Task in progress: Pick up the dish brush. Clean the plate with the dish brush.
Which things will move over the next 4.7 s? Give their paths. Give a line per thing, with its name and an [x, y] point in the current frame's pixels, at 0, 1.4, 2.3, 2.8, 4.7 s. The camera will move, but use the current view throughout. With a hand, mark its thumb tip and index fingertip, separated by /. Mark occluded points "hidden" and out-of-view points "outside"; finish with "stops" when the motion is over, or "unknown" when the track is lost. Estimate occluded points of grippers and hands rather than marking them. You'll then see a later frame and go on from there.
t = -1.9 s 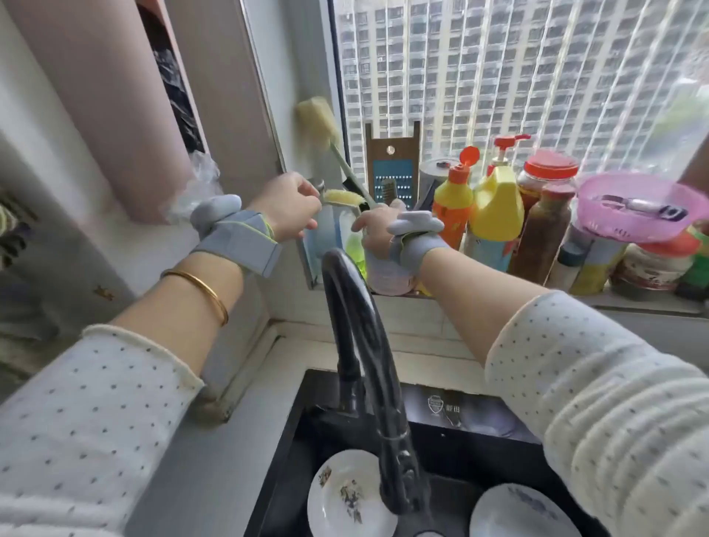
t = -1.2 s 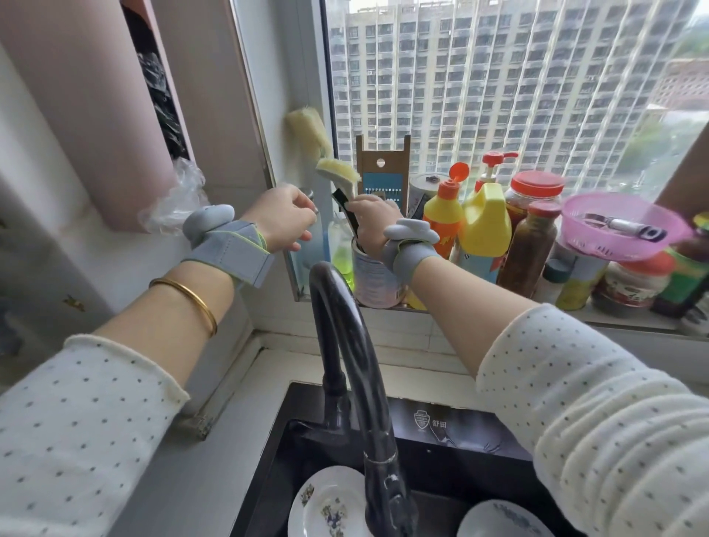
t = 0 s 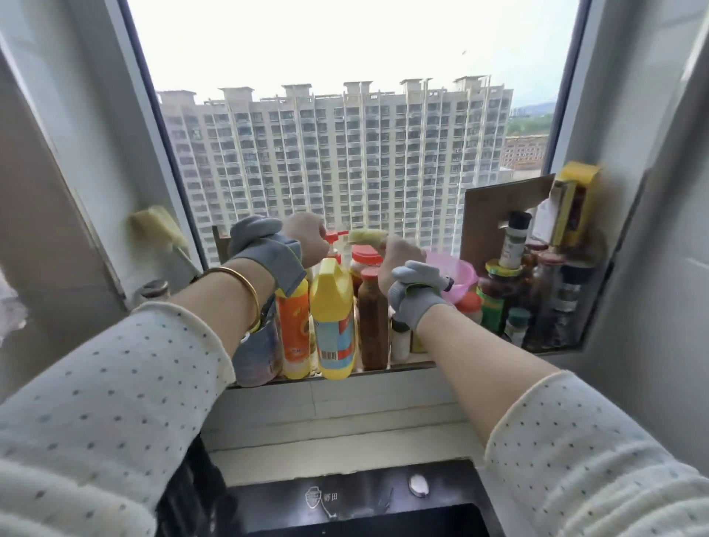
pale yellow dish brush: [382, 246] [364, 241] [380, 233] [363, 322] outside
left hand: [317, 240]/[325, 245] [327, 244]/[330, 240] [318, 235]/[325, 227] [236, 294]/[254, 272] outside
right hand: [369, 256]/[365, 241] [369, 253]/[371, 250] [387, 242]/[390, 236] [377, 338]/[379, 317] outside

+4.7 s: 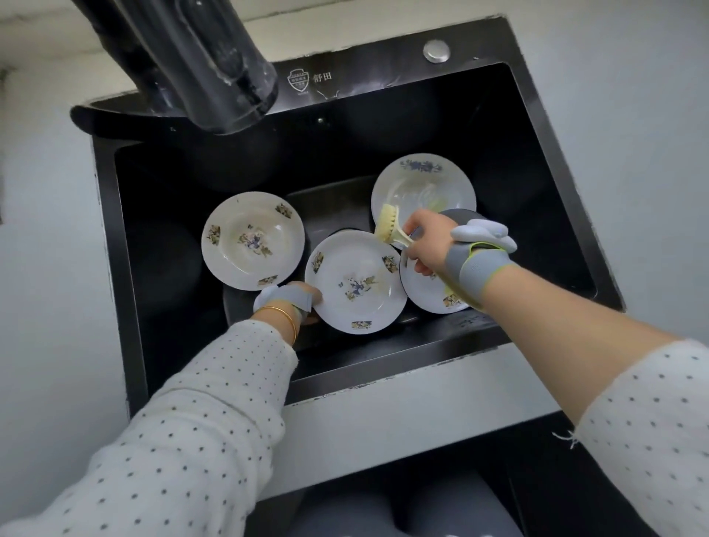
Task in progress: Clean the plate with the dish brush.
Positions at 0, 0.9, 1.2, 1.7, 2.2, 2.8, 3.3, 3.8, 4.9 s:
pale yellow dish brush: [403, 239] [351, 231] [322, 238] [313, 281] [358, 275] [324, 285] [335, 241] [350, 258] [354, 272]
white plate with cartoon rabbit pattern: [356, 282] [304, 259] [310, 256] [307, 253] [291, 256] [300, 252] [315, 261] [302, 259] [300, 266]
left hand: [319, 299]/[316, 292] [263, 258]/[257, 251] [255, 256]/[255, 256] [232, 260]/[244, 261] [218, 242]/[230, 243] [224, 243]/[239, 245] [244, 242]/[262, 248] [234, 231]/[247, 224] [225, 242]/[235, 239]
right hand: [421, 247]/[405, 235] [377, 253]/[350, 232] [346, 256]/[325, 229] [343, 282]/[321, 275] [372, 277]/[355, 274] [349, 288]/[329, 283] [363, 261]/[341, 239] [368, 264]/[347, 250] [375, 275]/[351, 264]

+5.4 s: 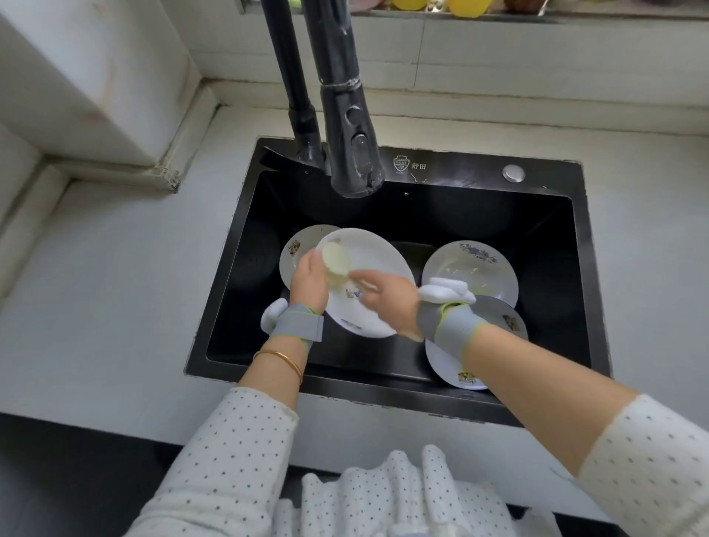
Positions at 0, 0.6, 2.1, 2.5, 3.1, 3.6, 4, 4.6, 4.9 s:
pale yellow dish brush: [350, 276] [354, 323] [374, 317] [374, 265] [372, 316] [347, 268] [325, 284] [363, 275] [337, 271]
white plate with cartoon rabbit pattern: [363, 282] [343, 280] [334, 280] [356, 278] [329, 281] [349, 284] [341, 275] [233, 247] [204, 235]
left hand: [313, 249]/[317, 245] [300, 241]/[304, 238] [296, 241]/[303, 237] [310, 242]/[320, 244] [289, 233]/[300, 238] [308, 239]/[317, 239] [289, 237]/[297, 235] [156, 256]/[170, 259] [151, 268]/[160, 265]
right hand: [368, 294]/[353, 272] [377, 337]/[356, 321] [391, 326]/[373, 311] [379, 287]/[369, 265] [392, 328]/[370, 314] [360, 294]/[348, 268] [344, 309]/[329, 282] [360, 285]/[358, 310] [335, 286]/[331, 300]

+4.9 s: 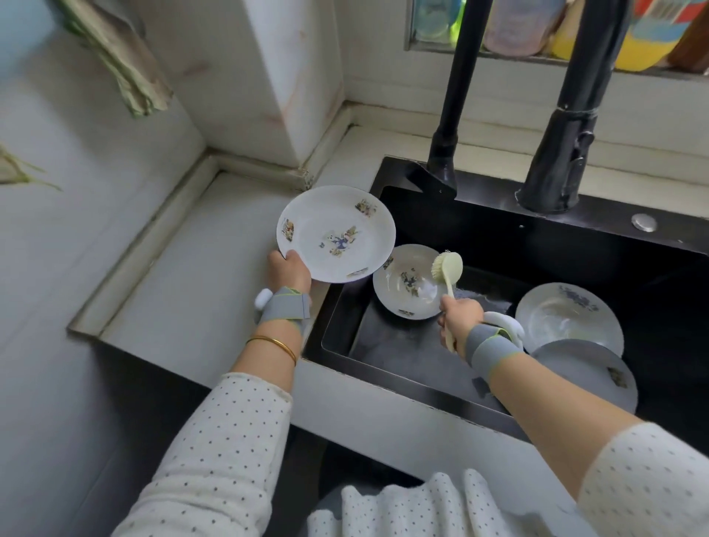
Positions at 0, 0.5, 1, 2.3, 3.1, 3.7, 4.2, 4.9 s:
pale yellow dish brush: [450, 289] [452, 296] [469, 306] [494, 311] [478, 304] [435, 316] [465, 283] [478, 339]
white plate with cartoon rabbit pattern: [336, 234] [319, 227] stops
white plate with cartoon rabbit pattern: [411, 282] [411, 282] [411, 282] [430, 284] [442, 302] [434, 294] [448, 295] [441, 310]
left hand: [289, 254]/[291, 254] [296, 263]/[292, 256] [376, 288]/[377, 289] [407, 285]/[394, 278] [402, 274]/[401, 275] [393, 271]/[391, 271] [403, 275]/[403, 275] [404, 279]/[404, 280]
right hand: [443, 303]/[441, 315] [446, 306]/[441, 320] [462, 315]/[459, 328] [485, 324]/[487, 334] [486, 316]/[489, 310] [451, 335]/[437, 314] [473, 302]/[469, 290] [496, 343]/[483, 337]

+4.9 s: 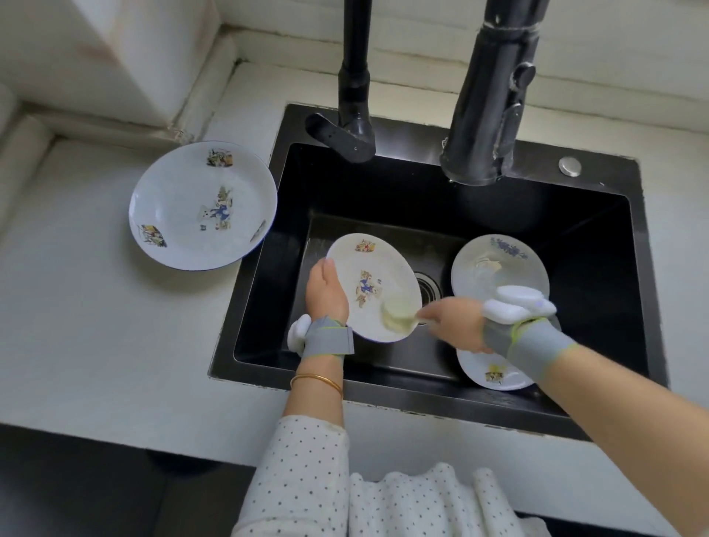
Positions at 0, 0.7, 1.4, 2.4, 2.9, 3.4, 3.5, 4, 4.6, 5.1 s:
pale yellow dish brush: [413, 317] [358, 271] [371, 260] [382, 264] [410, 307] [412, 273] [397, 317] [365, 311] [368, 266] [398, 320]
white plate with cartoon rabbit pattern: [372, 288] [382, 270] [391, 273] [384, 282] [364, 285] [382, 279] [367, 278] [368, 276] [382, 276] [366, 281]
left hand: [326, 259]/[328, 258] [323, 254]/[330, 254] [334, 253]/[339, 250] [335, 255]/[336, 250] [317, 255]/[320, 252] [331, 249]/[332, 246] [323, 250]/[326, 243] [312, 251]/[316, 251] [327, 248]/[329, 245] [315, 249]/[319, 247]
right hand: [431, 320]/[418, 312] [379, 295]/[366, 268] [389, 283]/[376, 262] [405, 289]/[390, 268] [430, 316]/[414, 302] [426, 294]/[419, 286] [413, 332]/[396, 324] [397, 328]/[376, 309] [393, 292]/[379, 273] [427, 336]/[403, 317]

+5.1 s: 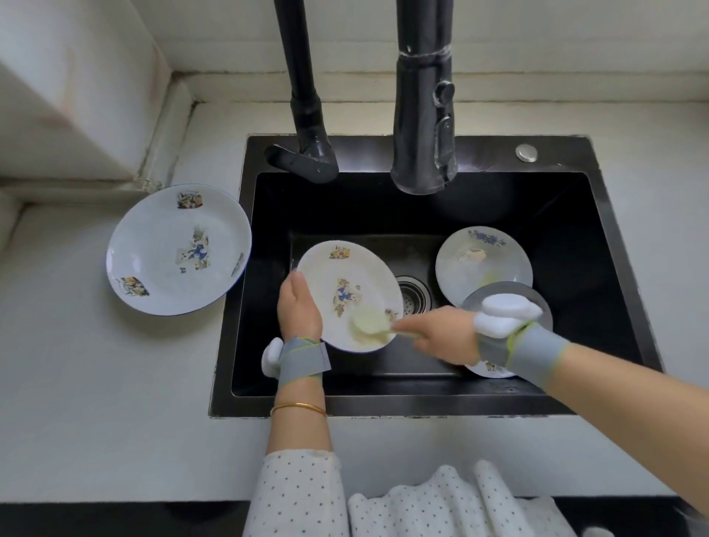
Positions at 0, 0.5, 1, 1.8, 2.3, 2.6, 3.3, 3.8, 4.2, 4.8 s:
pale yellow dish brush: [388, 328] [371, 270] [364, 326] [415, 251] [376, 332] [390, 265] [406, 267] [362, 268] [373, 278] [384, 288]
white plate with cartoon rabbit pattern: [349, 296] [365, 288] [353, 296] [359, 277] [347, 278] [354, 276] [284, 261] [172, 249] [173, 249] [177, 257]
left hand: [296, 272]/[300, 269] [310, 267]/[312, 263] [298, 273]/[302, 268] [306, 251]/[308, 243] [301, 247]/[298, 233] [296, 240]/[296, 228] [194, 246]/[208, 250] [129, 296]/[131, 286] [140, 295]/[135, 281] [154, 310]/[142, 309]
right hand: [417, 339]/[392, 324] [393, 293]/[375, 273] [399, 337]/[374, 322] [433, 271]/[417, 246] [403, 340]/[377, 326] [409, 289]/[391, 268] [411, 280]/[407, 252] [368, 284]/[361, 264] [377, 292]/[370, 276] [389, 301]/[377, 286]

